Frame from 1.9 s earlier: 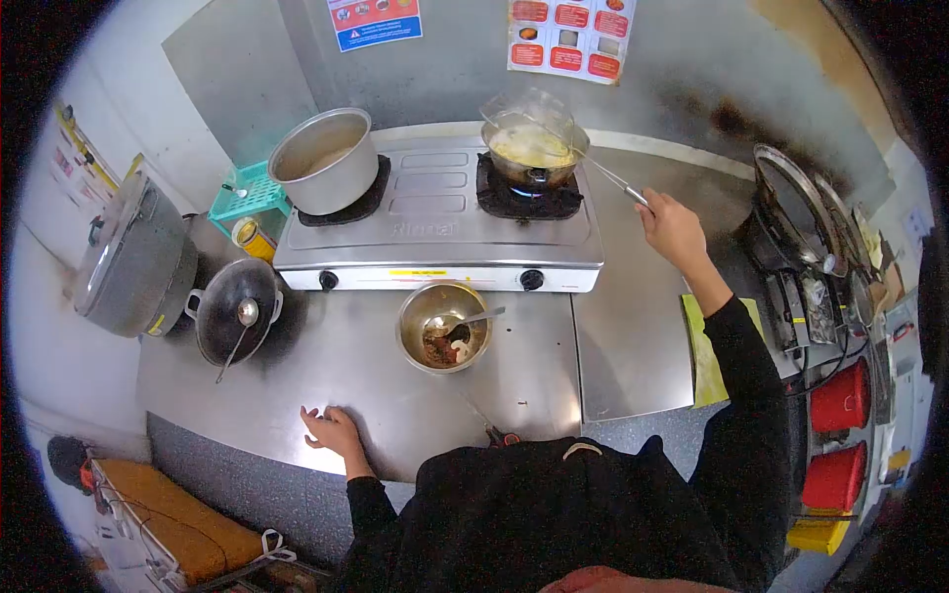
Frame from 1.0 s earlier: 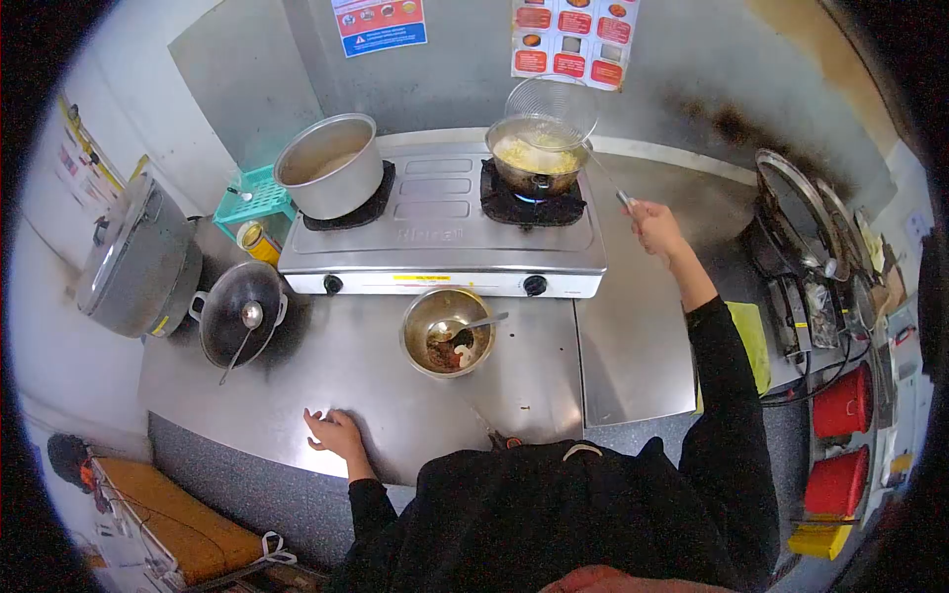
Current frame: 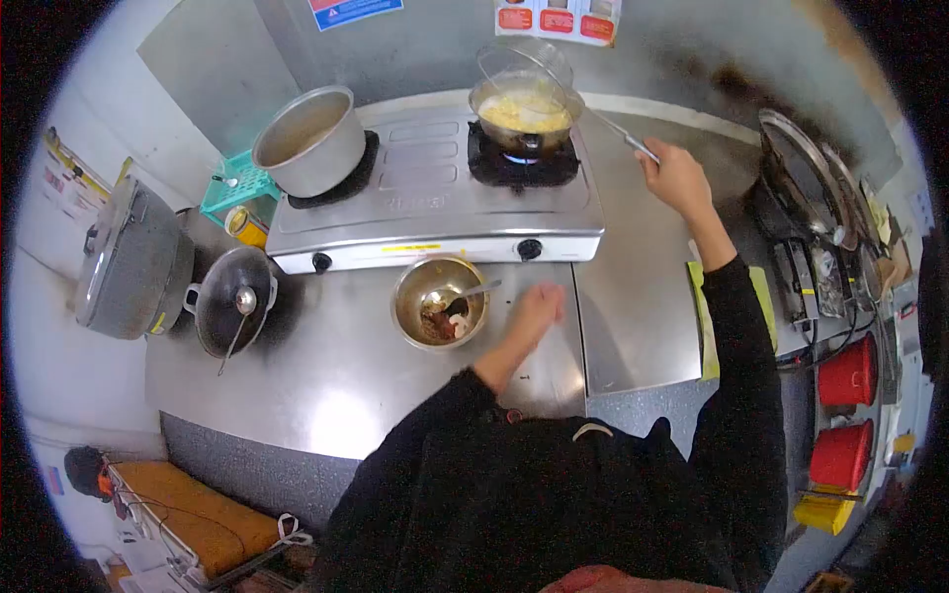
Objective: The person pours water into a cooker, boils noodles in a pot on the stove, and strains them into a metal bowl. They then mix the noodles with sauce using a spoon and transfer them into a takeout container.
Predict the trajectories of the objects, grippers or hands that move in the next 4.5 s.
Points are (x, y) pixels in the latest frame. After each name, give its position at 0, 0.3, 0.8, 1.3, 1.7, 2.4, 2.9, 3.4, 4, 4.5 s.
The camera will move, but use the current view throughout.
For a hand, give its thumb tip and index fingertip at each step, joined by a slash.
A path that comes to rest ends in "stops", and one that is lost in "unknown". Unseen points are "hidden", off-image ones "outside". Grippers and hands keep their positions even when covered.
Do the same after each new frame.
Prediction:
long-handled wire strainer: (531, 74) (534, 65) (535, 77) (532, 100) (533, 105) (525, 102) (528, 103) (528, 100) (527, 94) (526, 89)
yellow noodles: (523, 113) (523, 113) (523, 113) (523, 113) (509, 111) (502, 106) (510, 102) (514, 97) (514, 86) (513, 77)
left hand: (558, 287)/(557, 295) (538, 242)/(546, 255) (540, 255)/(524, 256) (532, 263)/(525, 256) (532, 264)/(528, 257) (535, 265)/(527, 260) (450, 309)/(429, 299) (422, 338)/(414, 341) (421, 343)/(408, 339) (398, 327)/(385, 321)
right hand: (644, 153)/(648, 145) (651, 148)/(654, 140) (649, 138)/(652, 125) (640, 148)/(639, 134) (618, 128)/(634, 148) (612, 143)/(604, 158) (618, 158)/(607, 171) (622, 156)/(610, 173) unknown

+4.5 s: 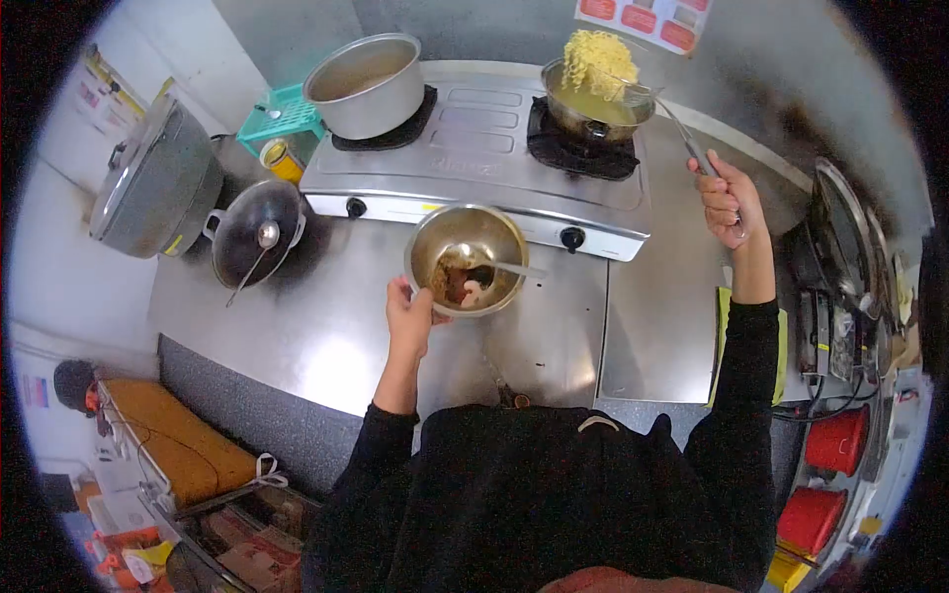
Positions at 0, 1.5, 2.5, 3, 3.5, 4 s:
long-handled wire strainer: (611, 77) (620, 65) (623, 69) (632, 39) (631, 38) (620, 69)
steel mixing bowl: (467, 261) (508, 170) (512, 163) stops
metal spoon: (507, 268) (554, 178) (556, 172) stops
yellow noodles: (599, 62) (614, 49) (617, 52) (625, 27) (625, 26) (612, 53)
left hand: (428, 290)/(414, 281) (477, 189)/(461, 185) (482, 181)/(464, 178) stops
right hand: (713, 152)/(696, 164) (731, 145)/(712, 156) (736, 152)/(716, 161) (754, 138)/(732, 143) (757, 141)/(735, 147) (736, 157)/(716, 168)

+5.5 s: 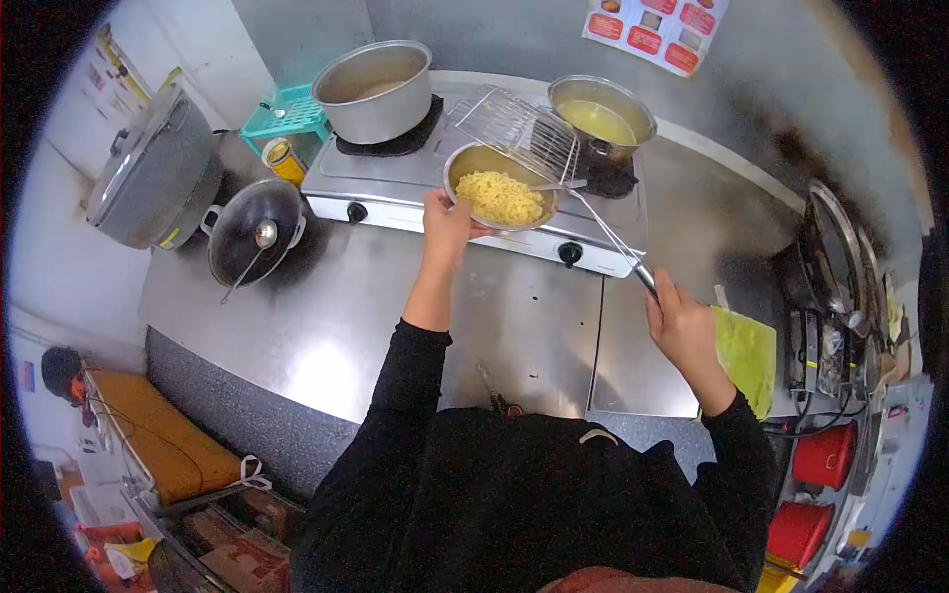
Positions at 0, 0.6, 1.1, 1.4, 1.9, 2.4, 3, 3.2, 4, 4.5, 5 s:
long-handled wire strainer: (525, 133) (528, 136) (530, 135) (540, 125) (606, 107) (608, 115) (603, 115) (603, 113) (614, 95) (603, 117) (603, 117)
steel mixing bowl: (500, 187) (497, 188) (497, 187) (497, 189) (496, 185) (500, 183) (503, 181) (504, 182) (516, 180) (479, 229) (460, 281)
metal spoon: (552, 187) (548, 186) (550, 186) (552, 186) (549, 184) (554, 183) (557, 182) (559, 182) (569, 181) (535, 225) (515, 279)
yellow noodles: (498, 197) (496, 198) (497, 199) (495, 199) (497, 197) (499, 195) (501, 193) (503, 194) (514, 192) (482, 240) (462, 291)
left hand: (469, 198)/(455, 196) (466, 200)/(452, 195) (464, 201)/(450, 195) (464, 203)/(451, 196) (462, 199)/(448, 194) (461, 196)/(453, 191) (466, 196)/(454, 190) (466, 197)/(455, 189) (480, 195)/(467, 187) (436, 249)/(426, 242) (418, 304)/(406, 291)
right hand: (652, 298)/(659, 271) (650, 306)/(655, 278) (652, 302)/(655, 276) (662, 289)/(660, 281) (708, 188)/(714, 179) (693, 179)/(698, 186) (696, 175)/(688, 192) (697, 178)/(688, 194) (713, 174)/(702, 190) (705, 158)/(678, 184) (738, 210)/(739, 192)

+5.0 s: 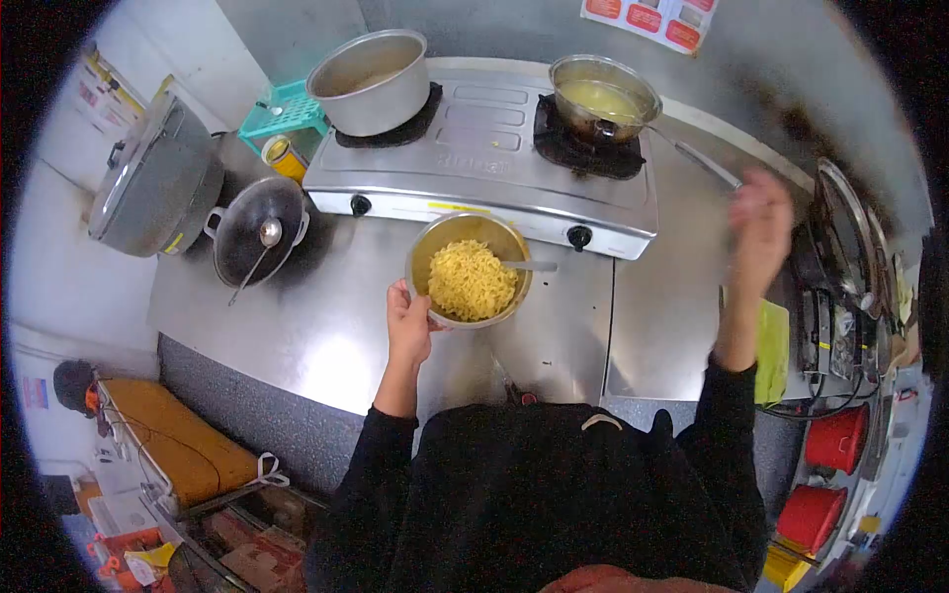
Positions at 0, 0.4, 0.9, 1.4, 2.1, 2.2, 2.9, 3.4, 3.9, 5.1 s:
steel mixing bowl: (469, 270) (474, 274) (449, 270) (489, 276) (741, 463) (747, 480) (753, 578) outside outside hidden
metal spoon: (525, 265) (525, 271) (498, 264) (510, 261) (771, 459) (764, 479) (748, 588) outside outside hidden
yellow noodles: (472, 280) (471, 285) (448, 278) (487, 284) (735, 464) (741, 482) (755, 579) outside outside hidden
left hand: (427, 295)/(414, 282) (434, 298)/(423, 288) (417, 293)/(409, 284) (453, 293)/(446, 280) (725, 446)/(732, 431) (735, 462)/(744, 450) (764, 562)/(770, 557) outside outside unknown
right hand: (751, 191)/(751, 172) (500, 152)/(495, 141) (497, 144)/(498, 145) (513, 268)/(508, 258) (770, 478)/(770, 479) (765, 490)/(766, 490) outside outside outside unknown

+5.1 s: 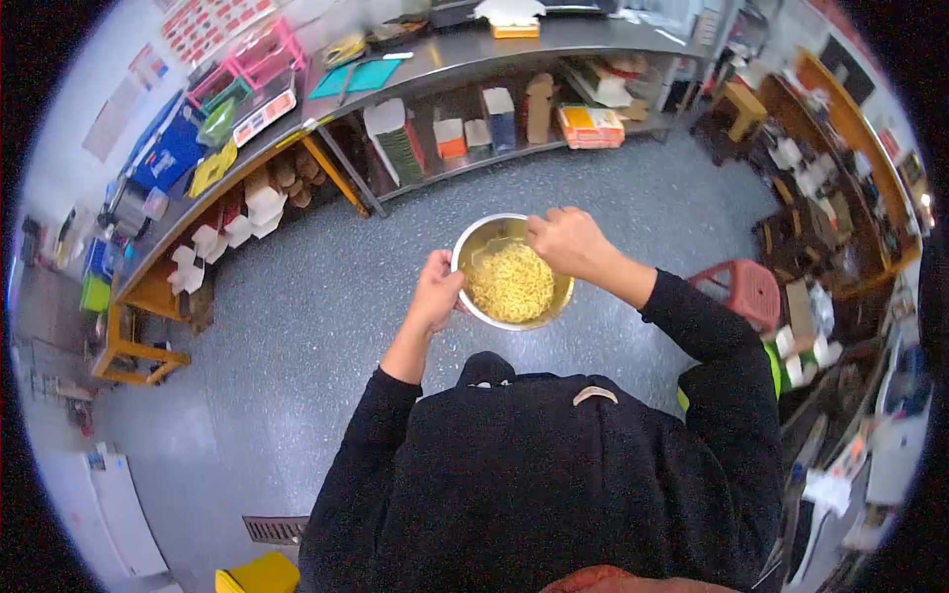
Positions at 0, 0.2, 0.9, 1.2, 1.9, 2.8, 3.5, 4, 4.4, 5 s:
steel mixing bowl: (513, 271) (482, 169) (482, 34) (474, 36) (466, 28) stops
metal spoon: (520, 240) (522, 165) (496, 30) (480, 30) (472, 19) (475, 18) (466, 22) (469, 27) (476, 20) (466, 22)
yellow noodles: (513, 283) (481, 177) (486, 36) (477, 36) (466, 26) stops
left hand: (465, 279)/(465, 262) (445, 172)/(440, 164) (465, 40)/(459, 38) (457, 43)/(452, 42) (450, 31)/(446, 31) stops
right hand: (541, 244)/(542, 236) (535, 156)/(539, 155) (511, 33)/(509, 32) (494, 27)/(492, 27) (481, 18)/(477, 18) (486, 17)/(481, 17) (477, 18)/(476, 18) (476, 22)/(476, 25) (491, 16)/(484, 16) (472, 21)/(470, 21)

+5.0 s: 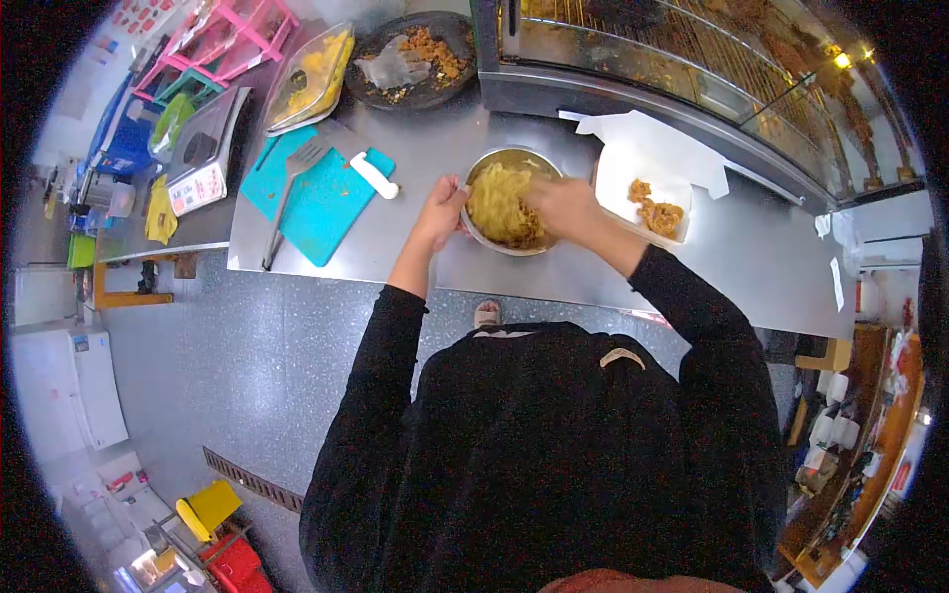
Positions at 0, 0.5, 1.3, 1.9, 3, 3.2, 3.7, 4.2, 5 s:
metal spoon: (526, 202) (543, 177) (536, 194) (548, 202) (542, 203) (534, 206) (525, 160) (562, 180) (549, 194)
left hand: (470, 190)/(468, 188) (460, 192)/(459, 192) (470, 187)/(470, 187) (473, 191)/(473, 189) (468, 182)/(467, 182) (472, 180)/(471, 183) (467, 176)/(469, 180) stops
right hand: (543, 206)/(538, 201) (564, 187)/(567, 184) (556, 202)/(558, 199) (565, 197)/(569, 197) (579, 205)/(574, 200) (562, 208)/(559, 206) (545, 160)/(545, 158) (583, 172)/(585, 171) (579, 203)/(572, 194)

